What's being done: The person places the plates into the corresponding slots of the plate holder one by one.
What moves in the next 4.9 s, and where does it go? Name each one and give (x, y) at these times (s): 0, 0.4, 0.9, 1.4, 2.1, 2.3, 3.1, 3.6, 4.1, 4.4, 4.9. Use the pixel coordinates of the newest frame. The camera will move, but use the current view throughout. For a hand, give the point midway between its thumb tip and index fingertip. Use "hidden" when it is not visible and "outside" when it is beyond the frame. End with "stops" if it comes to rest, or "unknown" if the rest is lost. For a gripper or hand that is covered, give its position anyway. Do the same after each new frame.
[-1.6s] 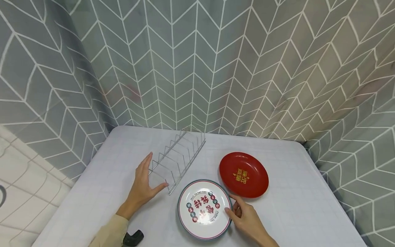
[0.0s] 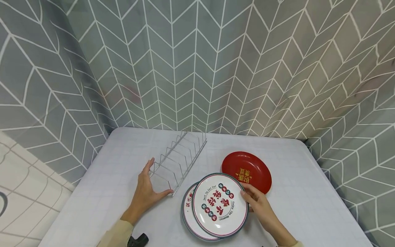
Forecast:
white plate with red characters and colored circles: (220, 204) (221, 204) (224, 198) (228, 183) (225, 158) (217, 147) (188, 141) (178, 151) (175, 154) stops
right hand: (240, 189) (240, 186) (243, 187) (248, 174) (242, 146) (233, 133) (196, 126) (183, 136) (180, 141) (179, 141) (187, 139)

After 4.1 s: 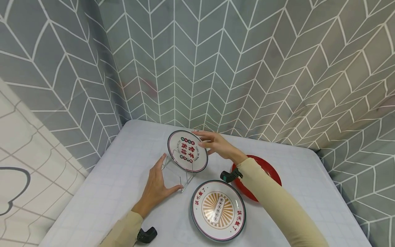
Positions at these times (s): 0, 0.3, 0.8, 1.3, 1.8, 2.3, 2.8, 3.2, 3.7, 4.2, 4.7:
white plate with orange sunburst: (218, 210) (218, 210) (218, 210) (218, 210) (218, 210) (218, 210) (220, 208) (228, 197) (230, 201) (235, 190) (240, 180)
right hand: (194, 139) (194, 139) (202, 137) (224, 173) (225, 187) (228, 192) (230, 189) (238, 176) (243, 183) (251, 176) (258, 166)

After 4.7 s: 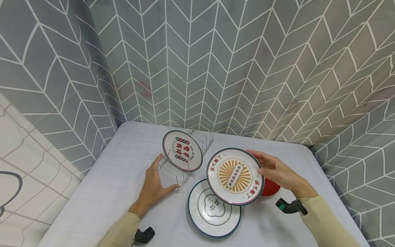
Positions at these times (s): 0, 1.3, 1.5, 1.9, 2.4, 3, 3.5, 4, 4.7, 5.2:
white plate with orange sunburst: (235, 176) (235, 130) (227, 123) (212, 124) (200, 134) (197, 136) stops
right hand: (252, 162) (252, 115) (243, 108) (224, 109) (209, 119) (200, 126) (193, 132) (192, 132) (215, 149) (223, 188)

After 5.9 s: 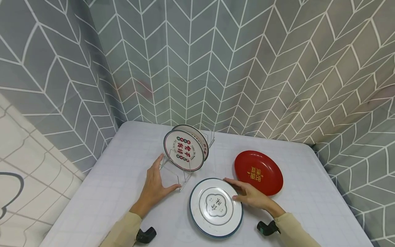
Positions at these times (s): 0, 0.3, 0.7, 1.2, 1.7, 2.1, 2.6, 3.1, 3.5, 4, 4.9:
blue-rimmed white plate with flower outline: (216, 207) (217, 206) (222, 199) (225, 201) (232, 189) (236, 180) (239, 175) (243, 161) (242, 135) (221, 119) (202, 130)
right hand: (227, 191) (226, 190) (233, 181) (237, 181) (249, 174) (254, 168) (258, 165) (264, 151) (263, 123) (235, 105) (203, 125)

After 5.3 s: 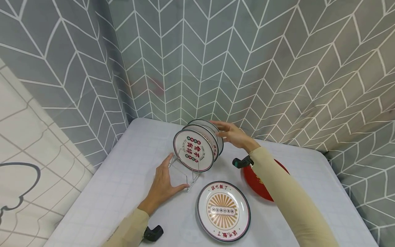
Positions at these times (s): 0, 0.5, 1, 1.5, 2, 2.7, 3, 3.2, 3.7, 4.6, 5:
white plate with orange sunburst: (223, 211) (223, 211) (223, 211) (223, 211) (226, 213) (229, 208) (234, 201) (235, 203) (247, 187) (255, 131) (250, 121)
right hand: (211, 128) (218, 123) (229, 163) (232, 185) (231, 189) (238, 187) (244, 180) (246, 183) (263, 174) (276, 120) (268, 108)

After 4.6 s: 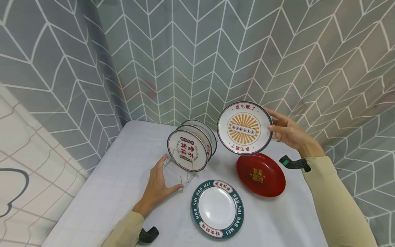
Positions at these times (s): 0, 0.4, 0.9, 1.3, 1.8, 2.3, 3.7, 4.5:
white plate with orange sunburst: (244, 128) (240, 119) (228, 112) (221, 120) (212, 128) (210, 125) stops
right hand: (265, 117) (257, 106) (241, 99) (231, 107) (216, 120) (212, 120) (225, 177) (229, 191)

